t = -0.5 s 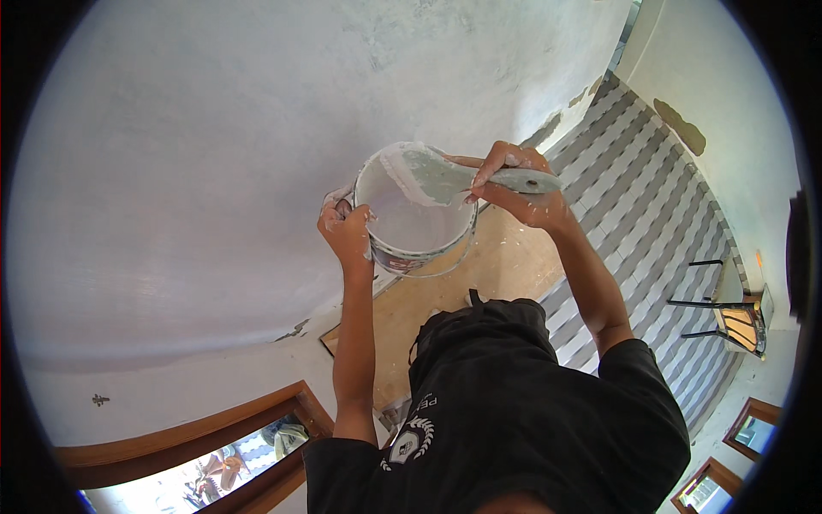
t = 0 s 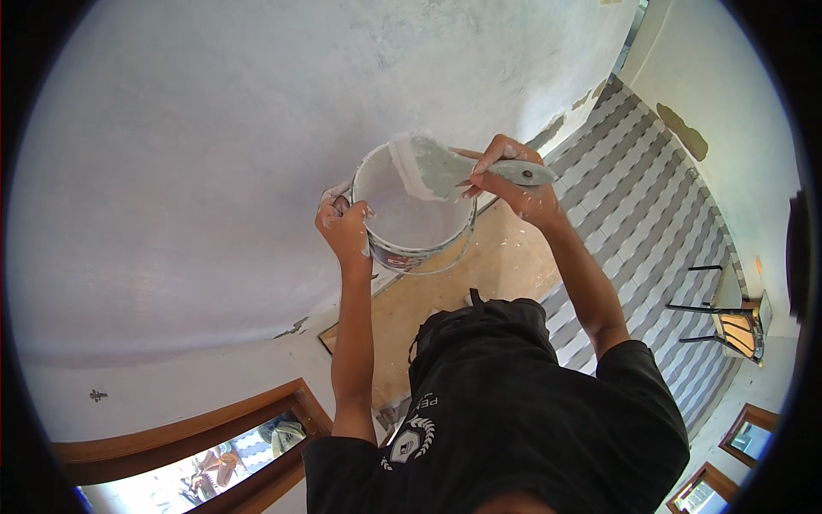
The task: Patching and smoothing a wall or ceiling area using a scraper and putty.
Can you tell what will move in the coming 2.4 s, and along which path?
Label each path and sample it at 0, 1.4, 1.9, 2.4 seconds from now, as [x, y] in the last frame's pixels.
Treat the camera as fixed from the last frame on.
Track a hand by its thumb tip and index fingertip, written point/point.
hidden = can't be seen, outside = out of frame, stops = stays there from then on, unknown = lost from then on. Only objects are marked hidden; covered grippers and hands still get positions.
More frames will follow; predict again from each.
white paint bucket: [412, 206] [402, 193] [395, 195] [397, 199]
grey-green paint brush: [460, 170] [444, 51] [438, 62] [433, 66]
left hand: [362, 204]/[354, 186] [357, 195]/[347, 178] stops
right hand: [479, 178]/[483, 174] [465, 58]/[467, 51] [450, 63]/[457, 60] [442, 65]/[448, 65]

